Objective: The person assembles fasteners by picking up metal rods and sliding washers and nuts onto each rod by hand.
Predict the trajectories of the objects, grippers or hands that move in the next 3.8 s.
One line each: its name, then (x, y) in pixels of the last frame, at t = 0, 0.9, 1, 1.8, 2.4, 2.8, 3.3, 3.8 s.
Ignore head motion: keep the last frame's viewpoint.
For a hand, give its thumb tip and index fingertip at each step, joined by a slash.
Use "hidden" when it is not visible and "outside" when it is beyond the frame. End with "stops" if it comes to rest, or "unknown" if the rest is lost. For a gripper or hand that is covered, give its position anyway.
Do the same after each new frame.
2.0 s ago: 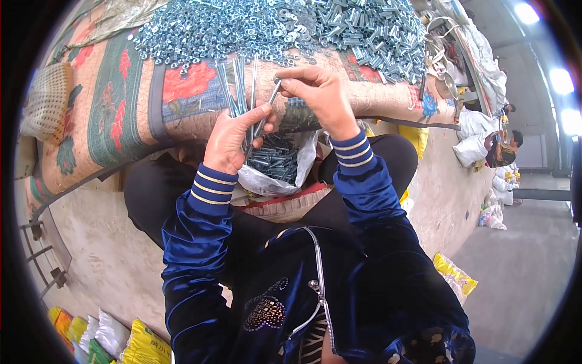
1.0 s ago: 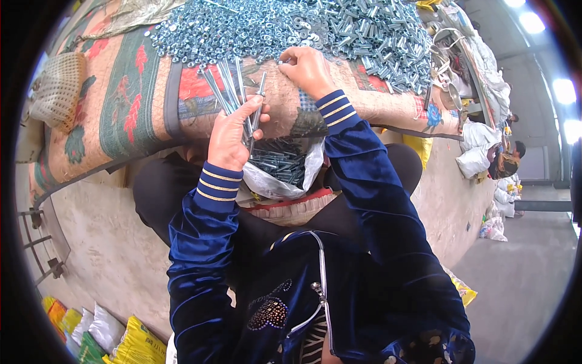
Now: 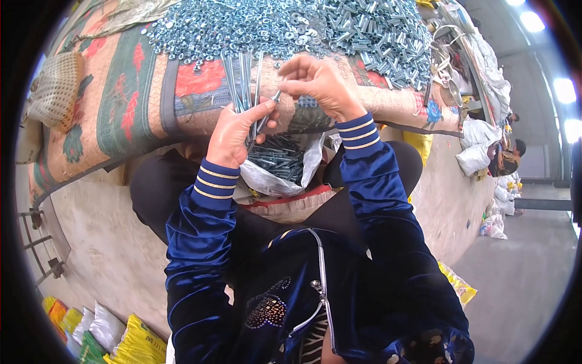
bunch of metal rods: (242, 89) (262, 95) (266, 96) (248, 95) (248, 93) (257, 95) (250, 100) (263, 106)
metal rod: (271, 106) (296, 99) (306, 94) (301, 91) (301, 87) (307, 89) hidden hidden
left hand: (268, 101)/(269, 103) (282, 108)/(288, 116) (286, 112)/(289, 119) (283, 118)/(275, 115) (280, 117)/(274, 113) (283, 120)/(276, 115) (265, 110)/(267, 118) (283, 119)/(289, 125)
right hand: (282, 82)/(281, 77) (321, 66)/(314, 69) (333, 59)/(324, 63) (308, 71)/(302, 83) (298, 85)/(296, 93) (284, 97)/(283, 106) (335, 78)/(349, 75) (334, 67)/(334, 58)

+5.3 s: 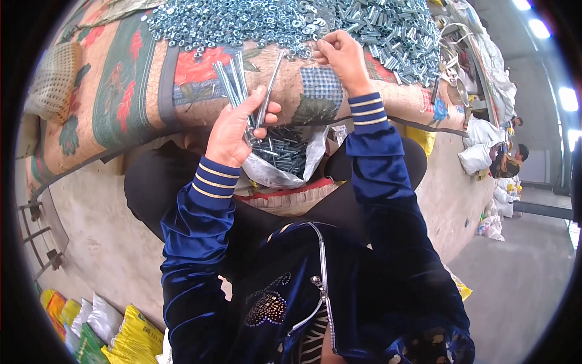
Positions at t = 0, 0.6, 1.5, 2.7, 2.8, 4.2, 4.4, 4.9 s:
bunch of metal rods: (236, 87) (233, 86) (241, 87) (233, 82) (230, 83) (251, 84) (273, 90) (251, 91)
metal rod: (269, 91) (269, 88) (280, 90) (280, 89) (283, 88) (307, 76) (309, 69) hidden
short metal sleeve: (261, 116) (260, 114) (264, 117) (262, 113) (266, 106) (282, 94) (289, 85) hidden
left hand: (255, 87)/(263, 95) (259, 93)/(267, 96) (270, 98)/(270, 100) (264, 92)/(264, 94) (257, 85)/(265, 95) (275, 104)/(272, 103) (276, 106)/(273, 105) (268, 101)/(271, 104)
right hand: (317, 42)/(320, 47) (304, 40)/(306, 39) (307, 56)/(303, 51) (290, 75)/(289, 68) (284, 83)/(283, 79) (297, 80)/(292, 72) (287, 82)/(286, 85) (370, 45)/(372, 40)

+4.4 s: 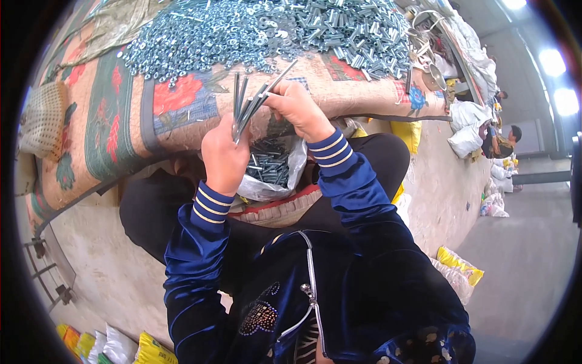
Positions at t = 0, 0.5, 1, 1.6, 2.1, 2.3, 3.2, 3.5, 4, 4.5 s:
bunch of metal rods: (244, 107) (225, 111) (230, 113) (213, 112) (212, 109) (212, 109) (216, 110) (212, 109) (222, 109) (205, 109)
metal rod: hidden hidden (253, 109) (236, 109) (234, 105) (234, 105) (238, 107) (237, 106) (249, 112) (232, 103)
short metal sleeve: hidden (335, 43) (281, 69) hidden hidden hidden hidden hidden (237, 142) (227, 135)
left hand: (248, 122)/(245, 121) (241, 119)/(246, 120) (248, 119)/(255, 124) (235, 116)/(241, 120) (233, 116)/(238, 118) (233, 115)/(238, 117) (236, 117)/(240, 119) (235, 116)/(238, 118) (246, 120)/(245, 121) (231, 113)/(230, 114)
right hand: (256, 98)/(256, 101) (337, 48)/(338, 43) (288, 67)/(279, 64) (269, 92)/(265, 88) (297, 59)/(298, 56) (298, 59)/(298, 52) (293, 63)/(291, 59) (279, 66)/(284, 62) (264, 85)/(259, 77) (255, 67)/(255, 62)

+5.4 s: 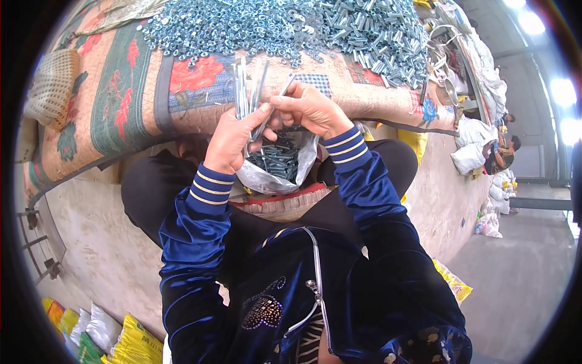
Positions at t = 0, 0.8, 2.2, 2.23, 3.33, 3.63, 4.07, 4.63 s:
bunch of metal rods: (246, 94) (261, 96) (269, 97) (271, 97) (262, 105) (268, 105) (262, 102) (239, 92)
metal rod: (277, 102) (299, 85) (302, 85) (303, 85) hidden hidden hidden hidden
metal rod: hidden hidden hidden hidden (277, 99) (286, 104) (291, 103) (264, 92)
short metal sleeve: (260, 129) (284, 105) (278, 104) (280, 103) hidden hidden hidden hidden
short metal sleeve: hidden hidden hidden hidden (334, 57) (310, 72) (314, 81) hidden
left hand: (269, 108)/(271, 111) (277, 108)/(281, 119) (274, 113)/(271, 117) (273, 113)/(270, 115) (277, 114)/(285, 120) (283, 122)/(288, 126) (282, 119)/(288, 122) (260, 100)/(266, 105)
right hand: (277, 99)/(274, 101) (316, 56)/(306, 64) (286, 95)/(281, 93) (284, 94)/(280, 94) (338, 60)/(338, 50) (307, 78)/(312, 64) (313, 87)/(312, 77) (328, 58)/(330, 58)

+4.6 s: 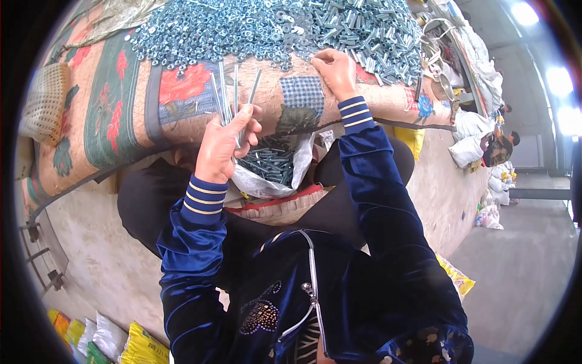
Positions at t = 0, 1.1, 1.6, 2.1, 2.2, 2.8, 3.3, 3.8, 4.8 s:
bunch of metal rods: (226, 100) (226, 105) (222, 108) (205, 100) (203, 98) (194, 96) (195, 100) (221, 102) (232, 108)
metal rod: (251, 98) (255, 109) (246, 115) (234, 93) (234, 90) (225, 86) (226, 92) (254, 105) (273, 94)
left hand: (247, 107)/(254, 112) (250, 118)/(251, 121) (245, 115)/(248, 120) (230, 104)/(232, 110) (229, 104)/(232, 110) (222, 99)/(228, 100) (223, 104)/(227, 106) (246, 114)/(246, 118) (250, 120)/(256, 129)
right hand: (316, 59)/(318, 58) (284, 70)/(282, 70) (275, 91)/(271, 69) (510, 269)/outside (490, 254)/outside (266, 55)/(264, 50) (256, 62)/(260, 54) (269, 74)/(270, 71) (270, 95)/(271, 91)

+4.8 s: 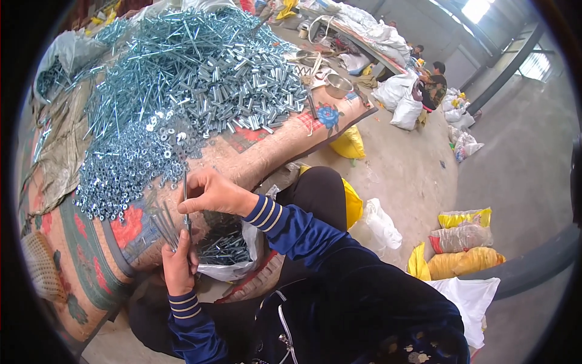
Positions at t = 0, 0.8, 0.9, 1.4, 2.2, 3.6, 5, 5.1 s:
left hand: (184, 232)/(194, 234) (179, 230)/(184, 234) (183, 227)/(186, 229) (183, 228)/(185, 228) (181, 227)/(189, 225) (172, 229)/(178, 229) stops
right hand: (181, 211)/(182, 206) (191, 192)/(193, 190) (186, 188)/(187, 185) (183, 190)/(188, 192) (232, 125)/(234, 114) (202, 155)/(205, 151) (180, 172)/(181, 169) (181, 173)/(182, 169)

